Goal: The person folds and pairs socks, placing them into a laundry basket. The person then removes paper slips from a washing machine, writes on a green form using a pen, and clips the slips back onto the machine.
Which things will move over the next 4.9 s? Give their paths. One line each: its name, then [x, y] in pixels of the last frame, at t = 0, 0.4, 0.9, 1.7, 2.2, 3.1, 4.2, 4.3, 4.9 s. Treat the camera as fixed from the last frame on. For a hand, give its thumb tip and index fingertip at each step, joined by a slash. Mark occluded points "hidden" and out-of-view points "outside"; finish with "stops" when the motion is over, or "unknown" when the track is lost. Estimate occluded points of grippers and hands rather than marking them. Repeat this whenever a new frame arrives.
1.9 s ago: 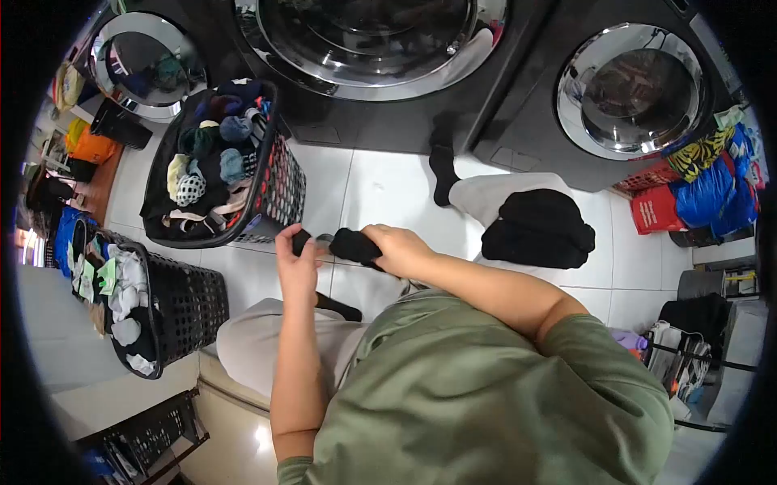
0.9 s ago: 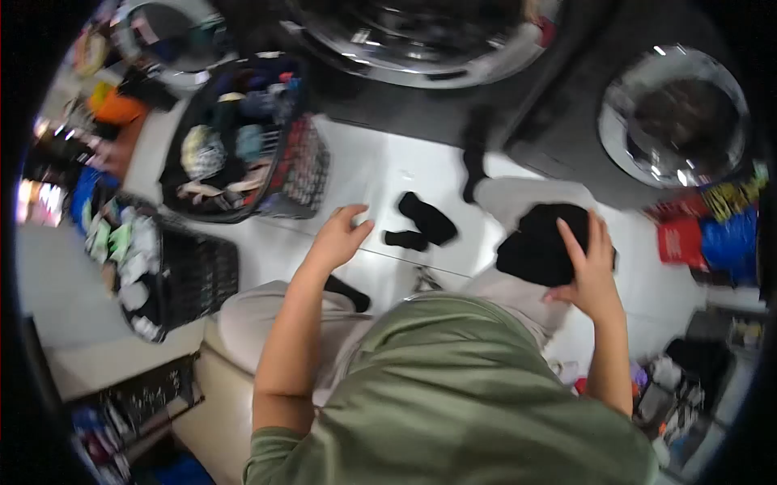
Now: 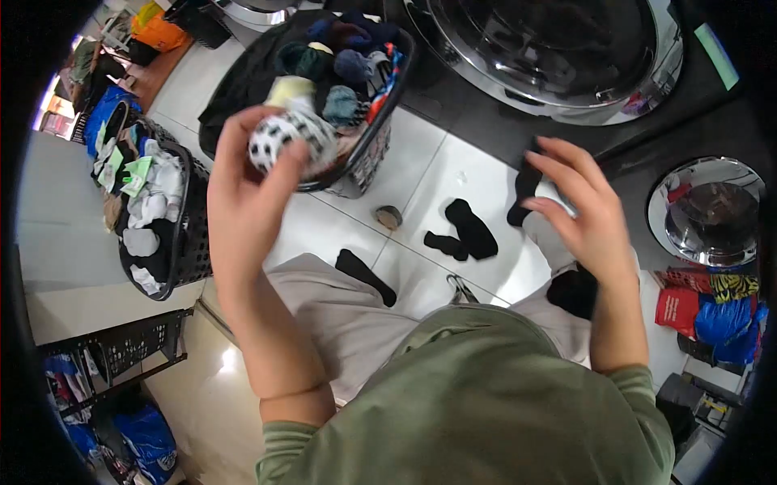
white and yellow dotted sock pair: [291, 133] [442, 206] [415, 259] [403, 278] stops
light blue and black sock pair: [336, 104] [336, 104] [336, 104] [308, 101] [333, 51] [407, 232] stops
dark green and grey sock pair: [301, 59] [301, 59] [301, 59] [301, 59] [308, 9] [345, 184] stops
yellow and black patterned sock pair: [361, 112] [361, 112] hidden hidden [290, 38] [441, 207] [381, 211] stops
brown and blue sock pair: [334, 30] [334, 30] [334, 30] [334, 30] [334, 30] [334, 30] [320, 101] [267, 114] [278, 85]
navy sock pair: [368, 33] [368, 33] [368, 33] [368, 33] [368, 33] [368, 33] [322, 56] [312, 50] [303, 65]
black ankle sock bundle: [294, 131] [294, 131] [294, 131] [273, 128] [213, 134] [205, 157] hidden hidden [275, 115]
left hand: [308, 142]/[288, 119] [361, 186]/[354, 173] [241, 162]/[251, 153] [317, 143]/[299, 123] [207, 145]/[198, 138] [206, 162]/[189, 160] [275, 103]/[268, 95] [235, 120]/[226, 120] [220, 139]/[205, 145]
right hand: [531, 221]/[537, 157] [427, 214]/[433, 181] [405, 269]/[409, 244] [318, 116]/[292, 63] [351, 66]/[330, 31] [431, 193]/[437, 168] [318, 92]/[310, 58] [302, 94]/[298, 54] [264, 88]/[260, 42]

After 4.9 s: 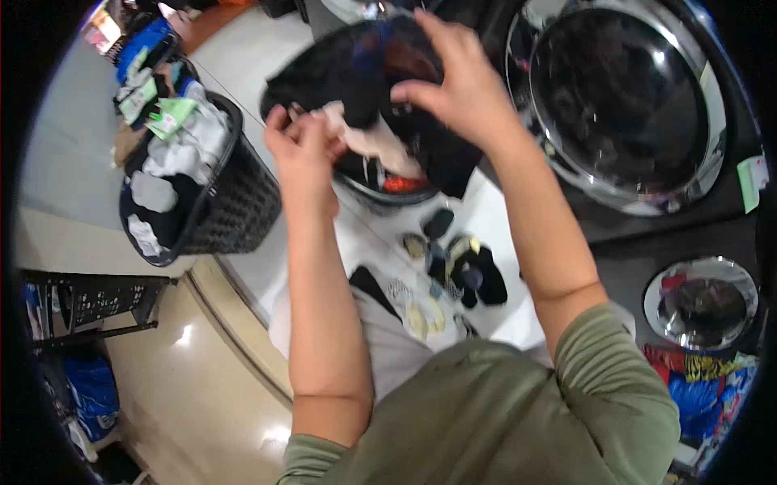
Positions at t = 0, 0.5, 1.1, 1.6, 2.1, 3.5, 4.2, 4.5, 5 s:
black CHARCOAL sock pair: [489, 278] [489, 278] [489, 278] [489, 278] [489, 278] [474, 178] [476, 202] [344, 199] [323, 202]
dark green and grey sock pair: [437, 223] [438, 222] [507, 104] [439, 121] stops
yellow and black patterned sock pair: [459, 252] [459, 252] [459, 252] [457, 259] [563, 94] [463, 91] stops
blue rolled socks: [470, 279] [470, 279] [470, 279] [470, 279] [470, 279] [470, 279] [470, 279] [476, 255] [538, 188]
navy sock pair: [434, 78] [417, 83] stops
left hand: [320, 114]/[286, 112] [378, 138]/[365, 122] [377, 145]/[368, 126] [379, 143]/[373, 128] [379, 145]/[375, 132] [444, 154]/[419, 130] [362, 134]/[374, 98] [218, 166]/[241, 131] [204, 153]/[237, 163]
right hand: [405, 84]/[419, 35] [449, 239]/[435, 220] [525, 102]/[533, 97] [458, 295]/[454, 273] [568, 118]/[573, 81] [468, 189]/[475, 166] [510, 205]/[498, 194] [469, 260]/[476, 248] [524, 186]/[535, 185]

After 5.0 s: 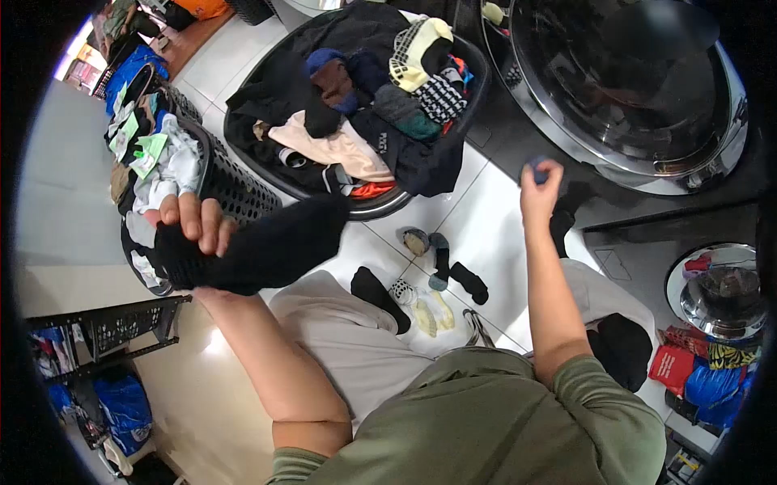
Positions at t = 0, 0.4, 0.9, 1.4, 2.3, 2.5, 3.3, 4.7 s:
black CHARCOAL sock pair: [249, 249] [244, 344] [249, 320] [245, 335] [224, 314] [227, 319] [218, 320] [221, 300]
small black sock pair: [469, 284] [469, 284] [467, 280] [365, 140] [366, 133] [366, 133] [366, 133] hidden
white and yellow dotted sock pair: [422, 307] [422, 307] [422, 307] [422, 307] [422, 307] [422, 307] [422, 307] [299, 115]
grey rolled socks: [413, 240] [413, 240] [413, 240] [413, 240] [413, 240] [413, 240] [300, 209] [276, 124]
light blue and black sock pair: [441, 261] [441, 261] [441, 261] [441, 261] [463, 62] [378, 92] stops
blue rolled socks: [539, 171] [352, 134] [346, 129] [346, 129] [346, 129] [346, 129] [346, 129] hidden
left hand: [147, 217]/[170, 224] [135, 310]/[154, 289] [143, 273]/[162, 242] [138, 270]/[155, 239] [134, 253]/[152, 225] [135, 263]/[153, 232] [130, 274]/[136, 239] [133, 273]/[129, 241]
right hand: [522, 170]/[535, 168] [365, 145]/[344, 125] [463, 283]/[472, 268] [377, 144]/[383, 97] [465, 92]/[456, 77] [380, 122]/[381, 113] [330, 248]/[304, 234] [303, 134]/[317, 72]

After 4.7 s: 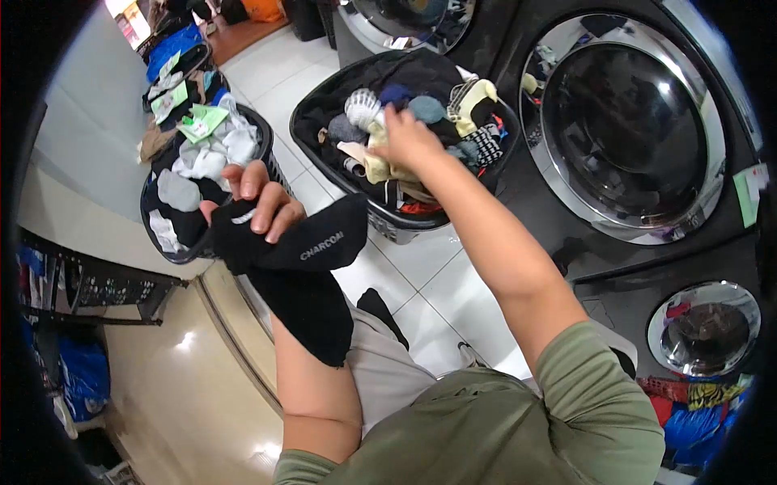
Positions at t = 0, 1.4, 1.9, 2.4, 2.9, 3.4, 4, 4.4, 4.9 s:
black CHARCOAL sock pair: [289, 261] [607, 401] [566, 425] [571, 403] stops
white and yellow dotted sock pair: [373, 131] [388, 139] stops
left hand: [202, 206]/[225, 169] [636, 410]/[642, 379] [565, 432]/[594, 397] [521, 332]/[514, 313] [528, 342]/[525, 317] [522, 348]/[521, 322] [518, 347]/[521, 321] [513, 350]/[518, 324] [508, 355]/[512, 328]
right hand: [373, 147]/[395, 100] [602, 455]/[643, 407] [696, 419]/[713, 402] unknown

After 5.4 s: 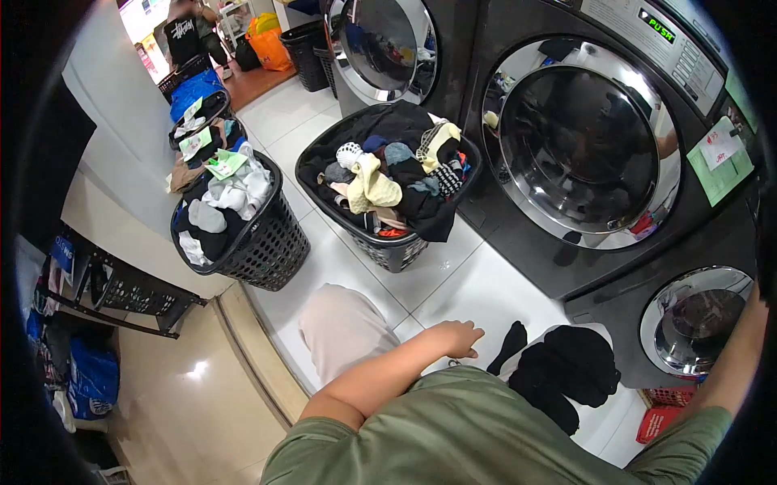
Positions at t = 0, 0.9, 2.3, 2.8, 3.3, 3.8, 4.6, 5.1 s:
white and yellow dotted sock pair: [368, 178] [368, 178] [347, 167] [428, 159] [373, 133] [346, 157] [345, 174] [345, 174]
grey rolled socks: [336, 173] [336, 173] [333, 171] [319, 144] [339, 171] hidden hidden hidden
light blue and black sock pair: [409, 169] [409, 169] [409, 169] [409, 169] [402, 163] [396, 157] [338, 150] [349, 151]
brown and blue sock pair: [374, 145] [374, 145] [374, 145] [374, 145] [374, 145] [374, 145] [371, 154] [363, 104]
left hand: [474, 357]/[481, 334] [472, 354]/[475, 333] [332, 172]/[322, 157] [321, 160]/[308, 148] [333, 167]/[328, 169] [365, 177]/[356, 157] [327, 153]/[323, 145] [355, 170]/[352, 155]

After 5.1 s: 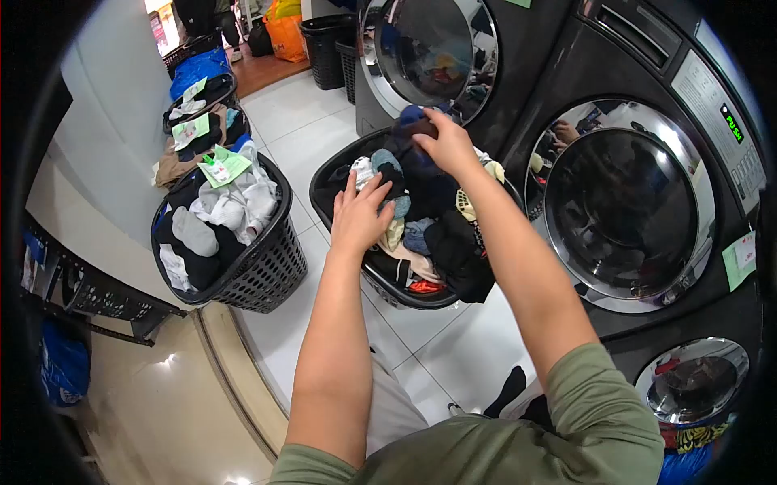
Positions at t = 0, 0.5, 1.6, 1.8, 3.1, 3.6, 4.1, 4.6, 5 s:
small black sock pair: [442, 240] [442, 240] [442, 240] [442, 240] [443, 236] [479, 155] [467, 172] stops
yellow and black patterned sock pair: [481, 200] [481, 200] [481, 189] [496, 108] [459, 146] stops
brown and blue sock pair: [415, 126] [404, 159] stops
navy sock pair: [425, 170] [450, 150] [431, 158] [431, 158] [431, 158] [431, 158] [431, 158] hidden hidden
left hand: [390, 206]/[386, 185] [384, 203]/[382, 186] [382, 202]/[381, 188] [383, 201]/[382, 187] [378, 199]/[378, 188] [378, 199]/[378, 186] [377, 198]/[378, 187] [367, 193]/[370, 183] [386, 194]/[384, 180]
right hand: [421, 137]/[429, 118] [448, 162]/[456, 131] [492, 212]/[487, 192] [502, 134]/[497, 113] [439, 247]/[449, 222] [483, 174]/[495, 156] [421, 234]/[425, 208] [524, 281]/[507, 252] [620, 442]/[636, 412]

